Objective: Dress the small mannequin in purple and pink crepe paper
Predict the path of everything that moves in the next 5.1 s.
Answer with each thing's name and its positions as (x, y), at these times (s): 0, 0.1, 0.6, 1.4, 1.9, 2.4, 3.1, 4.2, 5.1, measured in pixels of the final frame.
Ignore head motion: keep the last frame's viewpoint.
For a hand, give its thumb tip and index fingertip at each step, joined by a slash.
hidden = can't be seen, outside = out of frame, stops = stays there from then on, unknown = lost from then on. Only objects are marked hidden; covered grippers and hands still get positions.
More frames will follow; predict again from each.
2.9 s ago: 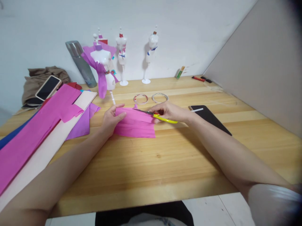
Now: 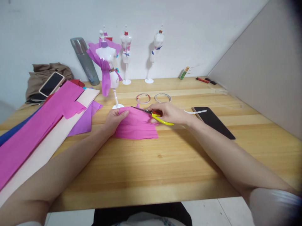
small pink crepe paper piece: (136, 124) (136, 124) (136, 126) (137, 126) (137, 126) (137, 124) (137, 122) (138, 115) (141, 107)
yellow-handled scissors: (154, 116) (155, 116) (153, 117) (153, 117) (153, 117) (159, 113) (161, 106) (160, 116) (160, 116)
right hand: (146, 121)/(148, 118) (147, 122)/(147, 118) (145, 124)/(142, 115) (144, 123)/(144, 116) (144, 122)/(145, 118) (158, 115)/(154, 112) (155, 112)/(156, 110) (152, 102)/(155, 103) (157, 93)/(160, 97)

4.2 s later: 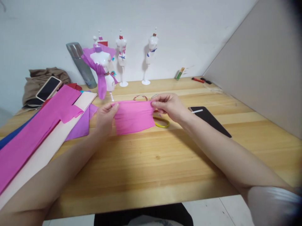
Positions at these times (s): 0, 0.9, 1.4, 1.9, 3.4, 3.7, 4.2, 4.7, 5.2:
small pink crepe paper piece: (134, 117) (137, 109) (136, 107) (138, 106) (137, 106) (138, 107) (138, 108) (138, 108) (138, 105)
left hand: (121, 104)/(121, 107) (124, 104)/(121, 104) (127, 108)/(121, 101) (124, 104)/(119, 104) (122, 104)/(116, 105) (122, 106)/(116, 105) (123, 106)/(117, 105) (123, 106)/(120, 101) (123, 106)/(121, 101)
right hand: (149, 104)/(152, 105) (152, 95)/(156, 98) (154, 95)/(158, 98) (154, 95)/(157, 98) (150, 101)/(157, 100) (150, 100)/(157, 99) (150, 100)/(158, 99) (152, 100)/(156, 97) (152, 100)/(154, 96)

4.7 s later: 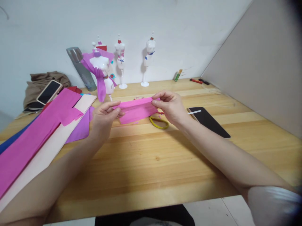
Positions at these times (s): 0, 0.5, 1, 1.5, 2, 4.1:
small pink crepe paper piece: (137, 110) (137, 107) (137, 107) (137, 106) (136, 102) (131, 121)
left hand: (122, 108)/(119, 103) (122, 108)/(120, 103) (121, 108)/(121, 105) (121, 107)/(119, 107) (121, 108)/(118, 107) (119, 103)/(125, 112)
right hand: (150, 102)/(154, 99) (150, 102)/(152, 98) (150, 100)/(152, 99) (150, 102)/(153, 101) (151, 101)/(156, 100) (156, 111)/(152, 112)

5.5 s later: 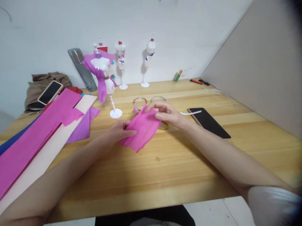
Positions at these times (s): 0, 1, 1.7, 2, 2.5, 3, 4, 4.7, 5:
small pink crepe paper piece: (141, 128) (138, 115) (138, 114) (136, 116) (134, 115) (136, 113) stops
left hand: (137, 130)/(134, 132) (119, 110)/(119, 105) (128, 122)/(127, 122) (127, 120)/(122, 123) (125, 115)/(124, 111) (121, 113)/(118, 103) (119, 112)/(120, 110) (123, 113)/(121, 108) (120, 113)/(119, 107)
right hand: (153, 114)/(149, 114) (147, 111)/(144, 101) (150, 112)/(146, 105) (147, 109)/(147, 111) (146, 115)/(143, 106) (147, 109)/(147, 103) (150, 106)/(150, 103) (148, 106)/(148, 102) (148, 107)/(148, 103)

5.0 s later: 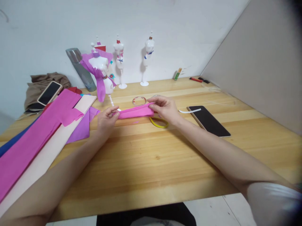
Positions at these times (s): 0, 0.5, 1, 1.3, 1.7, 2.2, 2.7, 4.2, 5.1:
small pink crepe paper piece: (135, 112) (134, 113) (134, 113) (134, 113) (133, 113) (132, 110) (132, 103) (133, 111) (133, 109)
left hand: (120, 112)/(118, 107) (118, 113)/(119, 115) (118, 115)/(119, 118) (118, 114)/(119, 116) (116, 114)/(116, 118) (119, 110)/(116, 112) (117, 111)/(115, 111) (118, 111)/(116, 112) (117, 115)/(116, 116)
right hand: (148, 106)/(147, 102) (147, 107)/(147, 105) (148, 108)/(151, 108) (148, 107)/(151, 108) (147, 108)/(149, 110) (147, 106)/(150, 106) (149, 105)/(152, 105) (147, 107)/(150, 108) (149, 107)/(153, 107)

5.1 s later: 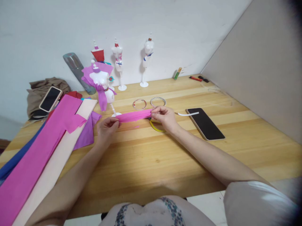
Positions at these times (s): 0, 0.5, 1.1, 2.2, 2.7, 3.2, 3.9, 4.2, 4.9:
right hand: (149, 115)/(153, 113) (150, 114)/(152, 111) (151, 114)/(148, 114) (150, 114)/(149, 112) (150, 116)/(148, 114) (150, 116)/(150, 115) (150, 115)/(148, 113) (150, 116)/(147, 114) (149, 116)/(149, 114)

